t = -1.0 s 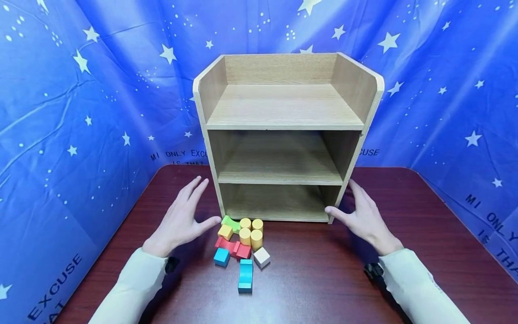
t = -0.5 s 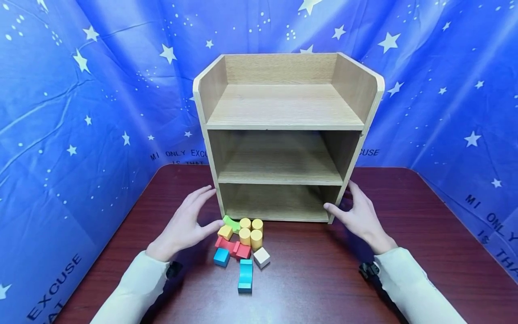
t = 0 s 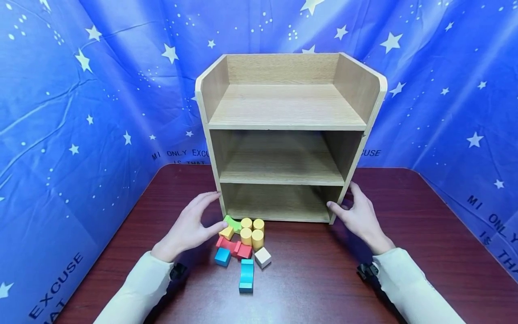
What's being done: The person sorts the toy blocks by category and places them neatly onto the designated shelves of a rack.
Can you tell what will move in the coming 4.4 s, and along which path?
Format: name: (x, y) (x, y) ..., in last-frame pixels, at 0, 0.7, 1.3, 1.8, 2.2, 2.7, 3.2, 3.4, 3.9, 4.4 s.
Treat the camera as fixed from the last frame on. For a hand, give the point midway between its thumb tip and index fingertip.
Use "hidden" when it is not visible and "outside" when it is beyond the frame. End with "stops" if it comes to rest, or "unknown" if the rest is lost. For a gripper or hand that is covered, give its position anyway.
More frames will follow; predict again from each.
left hand: (227, 210) (229, 227) (230, 244) (231, 254) (232, 256) (232, 259) (230, 261) (230, 261) (230, 258) (230, 251)

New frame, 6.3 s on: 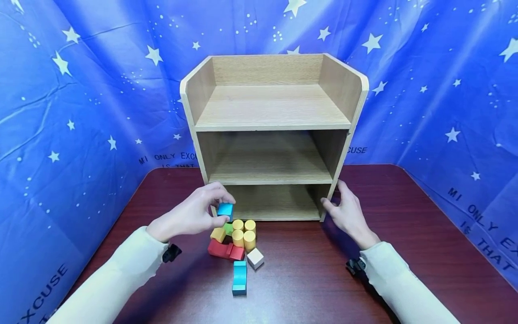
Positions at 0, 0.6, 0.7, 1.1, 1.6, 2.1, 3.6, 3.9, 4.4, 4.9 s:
blue cube block: (225, 212) (234, 194) (238, 189) (248, 177) (263, 163) (275, 145) (313, 112) stops
left hand: (234, 213) (244, 195) (247, 190) (258, 178) (273, 163) (286, 145) (322, 111) (322, 109) (324, 109) (326, 104)

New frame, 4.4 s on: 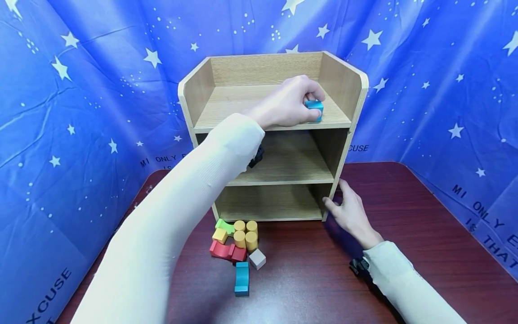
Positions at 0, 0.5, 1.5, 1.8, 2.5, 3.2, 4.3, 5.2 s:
left hand: (323, 108) (325, 103) (298, 108) (287, 110) (275, 119) (269, 144) (259, 187) (246, 207)

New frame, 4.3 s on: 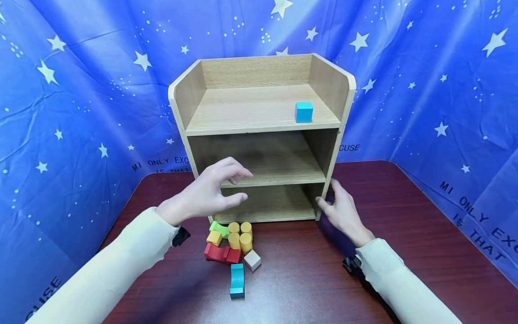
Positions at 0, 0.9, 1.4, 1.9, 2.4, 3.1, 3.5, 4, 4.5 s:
left hand: (252, 188) (239, 208) (235, 218) (227, 223) (225, 227) (224, 237) (223, 238) (221, 240) (219, 241)

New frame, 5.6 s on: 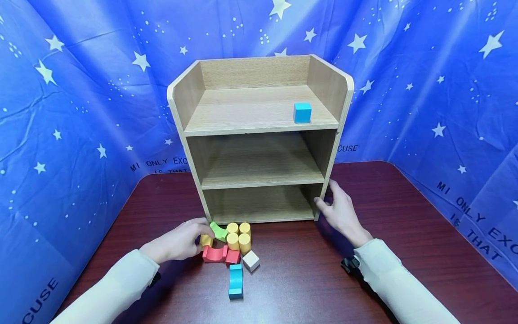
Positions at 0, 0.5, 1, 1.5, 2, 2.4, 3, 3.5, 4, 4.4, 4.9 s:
yellow cube block: (206, 241) (202, 241) (201, 241) (199, 239) (198, 236) (200, 235) (201, 227) (207, 222) (213, 220) (218, 219) (226, 210)
left hand: (210, 244) (209, 245) (206, 245) (204, 243) (202, 239) (204, 237) (205, 229) (211, 226) (216, 223) (223, 222) (231, 213)

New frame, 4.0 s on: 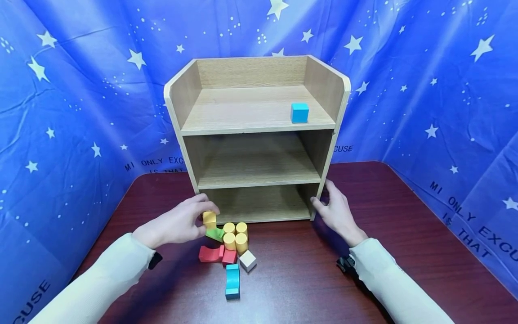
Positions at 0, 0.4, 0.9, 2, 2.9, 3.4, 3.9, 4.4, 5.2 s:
yellow cube block: (210, 220) (216, 218) (223, 210) (241, 192) (247, 167) (256, 152) (261, 134) (265, 117) (268, 111)
left hand: (213, 223) (220, 221) (228, 213) (246, 194) (253, 167) (263, 153) (267, 134) (271, 115) (273, 109)

